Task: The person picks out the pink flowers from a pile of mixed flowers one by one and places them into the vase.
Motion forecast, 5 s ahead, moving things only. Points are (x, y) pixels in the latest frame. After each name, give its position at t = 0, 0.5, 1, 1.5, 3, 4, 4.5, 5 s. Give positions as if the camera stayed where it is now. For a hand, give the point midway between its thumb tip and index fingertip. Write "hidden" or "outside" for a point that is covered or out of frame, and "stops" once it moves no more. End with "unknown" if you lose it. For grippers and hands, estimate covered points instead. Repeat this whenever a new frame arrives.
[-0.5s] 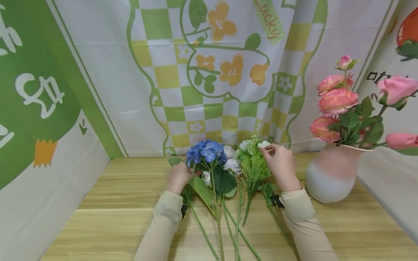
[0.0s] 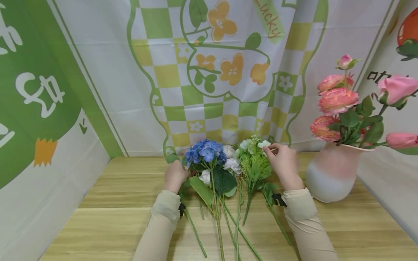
magenta rose with leafy stem: hidden (202, 138) (202, 128) (196, 118) (188, 108) (200, 110) (187, 137) (191, 135)
left hand: (180, 171) (179, 167) (183, 159) (183, 154) (206, 147) (208, 147) (216, 147) (221, 148)
right hand: (258, 147) (259, 147) (259, 146) (260, 147) (261, 142) (253, 145) (239, 149) (227, 156)

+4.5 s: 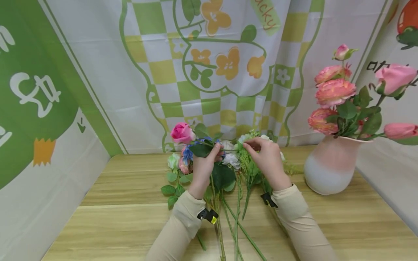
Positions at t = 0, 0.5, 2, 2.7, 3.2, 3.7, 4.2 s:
magenta rose with leafy stem: (184, 134) (187, 131) (200, 124) (227, 110) (257, 90) (276, 71) (270, 56)
left hand: (214, 143) (217, 144) (206, 148) (191, 156) (178, 162) (166, 163) (157, 165)
right hand: (236, 144) (224, 152) (227, 153) (249, 143) (274, 128) (292, 114) (291, 100)

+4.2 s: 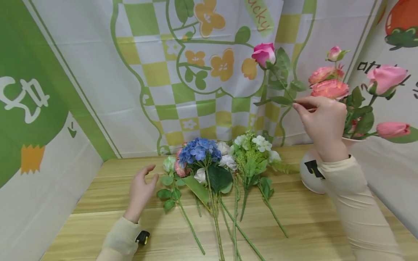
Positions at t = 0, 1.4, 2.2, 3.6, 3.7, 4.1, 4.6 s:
magenta rose with leafy stem: (265, 57) (300, 50) (307, 64) (311, 83) (312, 84) (321, 85) (333, 88)
left hand: (152, 168) (140, 171) stops
right hand: (287, 101) (312, 101) (322, 113) (323, 111) (324, 111) (334, 113) (344, 118)

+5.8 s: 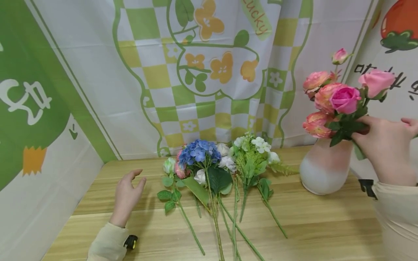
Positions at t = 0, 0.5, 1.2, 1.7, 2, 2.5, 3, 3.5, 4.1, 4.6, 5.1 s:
magenta rose with leafy stem: (346, 102) (342, 107) (337, 110) (366, 99) (372, 101) (370, 104) (365, 107) stops
right hand: (348, 129) (351, 124) (335, 121) (355, 114) (359, 117) (354, 121) (355, 124) (355, 117) (292, 127) (266, 136) (259, 140)

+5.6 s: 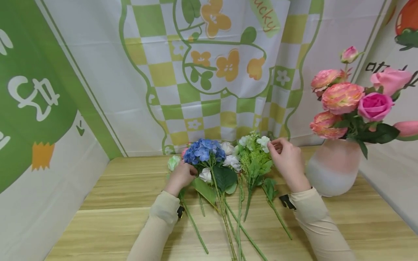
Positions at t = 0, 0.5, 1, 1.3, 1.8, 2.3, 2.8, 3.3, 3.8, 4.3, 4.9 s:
peach-pink peony stem with bud: (185, 154) (182, 156) (183, 157) (184, 152) (188, 149) (186, 141) (177, 131) (176, 128) (175, 126) (173, 117) (191, 115)
left hand: (191, 174) (188, 177) (180, 173) (179, 172) (185, 168) (185, 161) (181, 153) (179, 150) (179, 146) (178, 138) (193, 135)

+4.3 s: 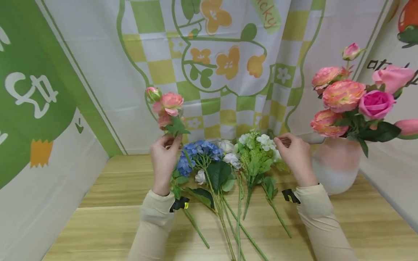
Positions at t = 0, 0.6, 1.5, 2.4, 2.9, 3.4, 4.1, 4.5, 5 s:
peach-pink peony stem with bud: (170, 114) (189, 113) (212, 129) (222, 133) (223, 133) (228, 132) (245, 137) (265, 126) (278, 105)
left hand: (177, 136) (192, 133) (218, 132) (231, 140) (231, 139) (232, 141) (222, 144) (208, 146) (194, 149)
right hand: (268, 138) (256, 138) (247, 140) (242, 147) (240, 152) (238, 152) (256, 147) (279, 135) (296, 116)

